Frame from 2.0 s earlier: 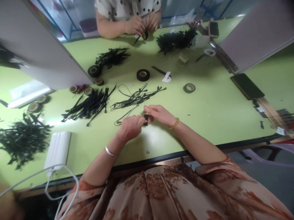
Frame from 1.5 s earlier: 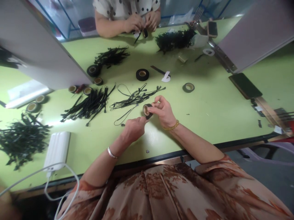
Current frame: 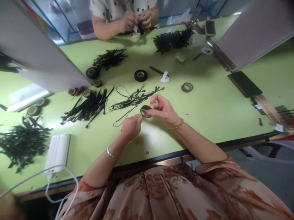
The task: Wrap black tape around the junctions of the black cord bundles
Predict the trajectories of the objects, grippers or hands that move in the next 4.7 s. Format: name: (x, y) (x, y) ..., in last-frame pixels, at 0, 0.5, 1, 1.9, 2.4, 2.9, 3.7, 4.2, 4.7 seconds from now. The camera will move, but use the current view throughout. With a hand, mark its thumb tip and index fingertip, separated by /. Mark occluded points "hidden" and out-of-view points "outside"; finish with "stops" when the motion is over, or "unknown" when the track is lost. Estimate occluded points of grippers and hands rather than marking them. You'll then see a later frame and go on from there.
black tape roll: (146, 111) (141, 116) (141, 115) (142, 119) (143, 120) (144, 121) (143, 117) (143, 115) (142, 115)
black cord bundle: (141, 117) (134, 121) (136, 115) (138, 118) (138, 118) (138, 119) (133, 114) (138, 116) (139, 116)
left hand: (142, 117)/(140, 124) (136, 112)/(133, 120) (136, 112)/(135, 119) (137, 115)/(136, 118) (139, 116)/(136, 120) (138, 117)/(136, 123) (134, 109)/(135, 117) (139, 113)/(137, 123) (142, 116)/(137, 125)
right hand: (146, 112)/(152, 104) (141, 111)/(144, 111) (141, 115)/(138, 111) (139, 120)/(138, 117) (137, 121)/(140, 119) (137, 122)/(140, 120) (141, 116)/(138, 114) (138, 111)/(143, 115) (137, 113)/(146, 118)

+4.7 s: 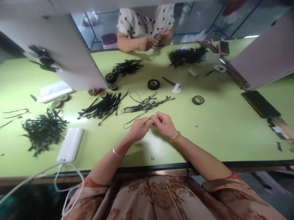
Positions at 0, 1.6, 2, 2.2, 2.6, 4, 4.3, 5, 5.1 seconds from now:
black cord bundle: (150, 120) (146, 113) (100, 106) hidden hidden hidden hidden hidden hidden
black cord bundle: (133, 119) (133, 119) (133, 119) (133, 119) (138, 118) (135, 125) (141, 123) (147, 125) (149, 123)
left hand: (153, 120)/(147, 129) (140, 118)/(140, 114) (105, 104)/(105, 103) (101, 103)/(103, 102) (138, 123)/(138, 120) (121, 111)/(122, 113) (137, 126)/(138, 127) (147, 121)/(146, 123) (145, 120)/(147, 119)
right hand: (149, 117)/(156, 123) (160, 107)/(158, 106) (157, 109)/(157, 110) (156, 111)/(156, 111) (153, 115)/(153, 116) (152, 117)/(151, 118) (152, 117)/(151, 118) (149, 119)/(148, 121) (150, 119)/(150, 124)

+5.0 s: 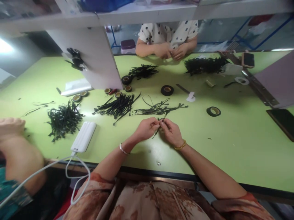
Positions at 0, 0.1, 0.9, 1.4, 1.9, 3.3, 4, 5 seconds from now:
black tape roll: (163, 124) (163, 124) (163, 122) (160, 122) (159, 121) (162, 120) (162, 119) (161, 117)
black cord bundle: (157, 129) (160, 126) (149, 117) (151, 118) (154, 122) (157, 122) (159, 121) (171, 123)
left hand: (158, 124)/(157, 126) (157, 123)/(158, 123) (150, 119)/(152, 117) (153, 119)/(152, 118) (157, 122)/(155, 119) (160, 124)/(158, 121) (159, 122)/(161, 121) (159, 124)/(163, 124)
right hand: (161, 123)/(159, 125) (161, 123)/(161, 128) (161, 124)/(163, 124) (158, 125)/(161, 127) (159, 123)/(160, 126) (162, 120)/(165, 127) (162, 120)/(162, 125) (171, 113)/(163, 113)

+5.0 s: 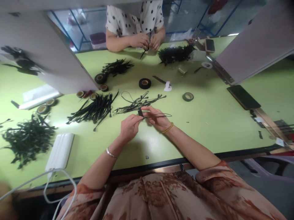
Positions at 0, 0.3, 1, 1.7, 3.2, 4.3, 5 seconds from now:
black tape roll: (141, 113) (140, 115) (144, 117) (139, 121) (143, 118) (146, 116) (140, 119)
black cord bundle: (151, 117) (149, 118) (137, 122) (137, 116) (138, 119) (145, 122) (143, 118)
left hand: (140, 120)/(144, 119) (141, 120)/(142, 121) (139, 122)/(137, 117) (136, 115)/(134, 120) (139, 117)/(137, 123) (145, 125)/(143, 130) (141, 121)/(132, 127)
right hand: (149, 108)/(142, 108) (148, 109)/(142, 109) (146, 118)/(147, 110) (142, 126)/(144, 124) (145, 120)/(149, 115) (146, 115)/(153, 110) (147, 113)/(149, 115)

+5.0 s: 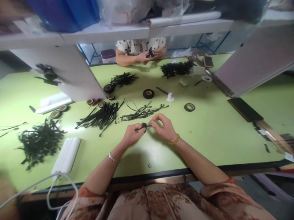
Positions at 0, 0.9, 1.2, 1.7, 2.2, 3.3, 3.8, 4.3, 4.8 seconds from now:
black tape roll: (144, 127) (151, 123) (146, 125) (143, 127) (144, 125) (147, 130) (150, 128) (151, 125) (146, 127)
black cord bundle: (147, 126) (146, 126) (142, 123) (139, 122) (138, 121) (144, 129) (147, 126) (148, 126) (140, 123)
left hand: (145, 129)/(137, 134) (146, 128)/(141, 136) (140, 125)/(142, 126) (139, 126)/(141, 127) (140, 121)/(137, 126) (144, 131)/(142, 133) (147, 134)/(148, 136) (147, 126)/(144, 133) (142, 121)/(139, 126)
right hand: (151, 122)/(153, 123) (153, 122)/(159, 119) (147, 130)/(147, 126) (146, 133)/(147, 130) (148, 131)/(149, 129) (146, 125)/(146, 128) (147, 128)/(149, 122) (152, 128)/(157, 122) (151, 132)/(145, 128)

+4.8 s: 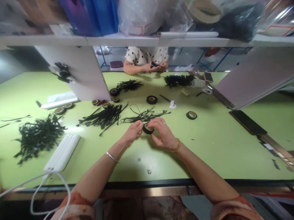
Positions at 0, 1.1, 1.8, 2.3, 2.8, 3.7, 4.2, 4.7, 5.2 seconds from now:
black tape roll: (148, 128) (150, 133) (151, 132) (152, 133) (153, 127) (147, 130) (147, 128) (149, 127) (151, 127)
black cord bundle: (143, 125) (145, 129) (149, 134) (149, 134) (149, 133) (143, 124) (142, 124) (146, 129) (147, 129)
left hand: (145, 122)/(141, 128) (145, 130)/(145, 131) (144, 136)/(147, 137) (153, 138)/(149, 139) (149, 135)/(147, 136) (145, 124)/(139, 129) (144, 122)/(141, 131) (146, 130)/(144, 134) (146, 134)/(147, 131)
right hand: (153, 134)/(147, 128) (154, 130)/(152, 131) (149, 129)/(154, 130) (146, 132)/(151, 128) (154, 125)/(163, 122) (148, 135)/(151, 132) (146, 133)/(149, 130) (156, 117)/(148, 123) (151, 125)/(151, 122)

